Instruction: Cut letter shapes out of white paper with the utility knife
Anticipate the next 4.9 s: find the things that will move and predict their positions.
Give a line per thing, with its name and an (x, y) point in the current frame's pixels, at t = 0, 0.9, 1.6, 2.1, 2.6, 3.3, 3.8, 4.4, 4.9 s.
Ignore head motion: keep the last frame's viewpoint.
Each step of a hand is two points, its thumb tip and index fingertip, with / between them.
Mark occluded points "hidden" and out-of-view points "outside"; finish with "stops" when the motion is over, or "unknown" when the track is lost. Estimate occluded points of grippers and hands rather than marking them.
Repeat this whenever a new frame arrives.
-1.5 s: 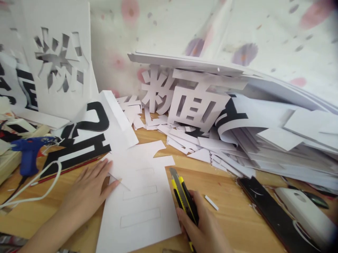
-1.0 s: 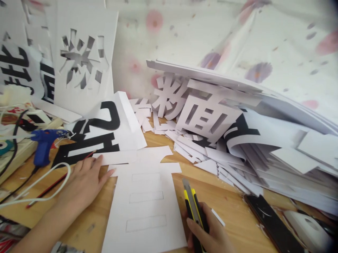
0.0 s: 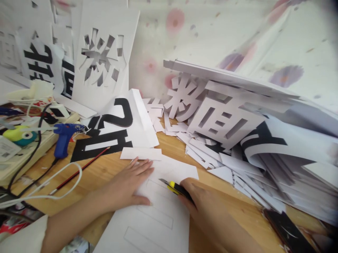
yellow and black utility knife: (178, 190) (166, 186) (169, 187) (182, 193) (192, 198) (209, 207) (216, 206) (199, 176) (212, 195)
white character cutout with pencilled rectangles: (153, 211) (154, 211) (155, 211) (155, 212) (154, 212) (172, 205) (178, 209) (170, 200) (169, 199)
right hand: (182, 194)/(183, 198) (169, 187)/(172, 191) (176, 191)/(179, 193) (191, 197)/(194, 200) (197, 201)/(202, 206) (217, 211)/(215, 213) (226, 206)/(222, 210) (203, 173)/(202, 176) (201, 174)/(196, 178)

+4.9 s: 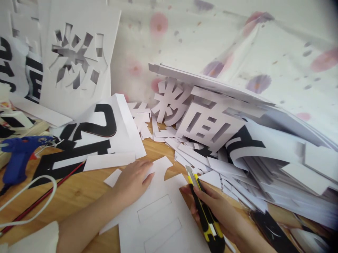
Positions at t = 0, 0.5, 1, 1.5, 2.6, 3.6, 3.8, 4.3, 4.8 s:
yellow and black utility knife: (203, 209) (185, 186) (183, 200) (181, 198) (183, 198) (181, 198) (180, 196) (183, 197) (200, 213)
left hand: (151, 172)/(153, 165) (159, 183)/(162, 171) (161, 185)/(163, 173) (161, 185)/(163, 172) (160, 184)/(166, 176) (161, 185)/(166, 176) (161, 185)/(167, 176) (160, 185)/(166, 176) (166, 198)/(166, 176)
right hand: (192, 185)/(186, 189) (185, 189)/(186, 194) (184, 202)/(188, 209) (185, 202)/(187, 208) (192, 204)/(194, 210) (185, 203)/(189, 208) (184, 199)/(187, 205) (190, 203)/(193, 209) (202, 215)/(207, 224)

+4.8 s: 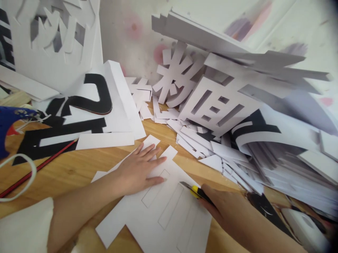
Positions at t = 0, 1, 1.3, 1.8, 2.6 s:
yellow and black utility knife: (200, 193) (196, 193) (195, 191) (193, 190) (198, 194)
left hand: (166, 179)/(166, 157) (167, 190)/(166, 157) stops
right hand: (201, 195)/(206, 203) (199, 198)/(203, 202) (200, 194)/(204, 201) (199, 195)/(203, 201) (202, 206)/(199, 192)

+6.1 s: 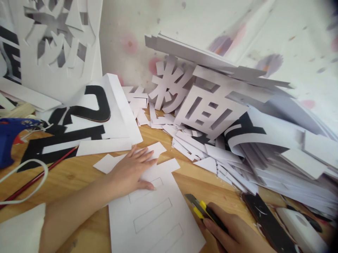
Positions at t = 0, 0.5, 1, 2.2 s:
yellow and black utility knife: (207, 214) (182, 214) (147, 198) (143, 201)
white character cutout with pencilled rectangles: (148, 205) (139, 213) (140, 214) (140, 216)
left hand: (157, 190)/(157, 161) (156, 168)/(167, 163) (154, 169)/(159, 161) (153, 169)/(158, 160)
right hand: (206, 216)/(201, 218) (186, 223)/(181, 228) (150, 202)/(155, 204) (151, 205)/(153, 212)

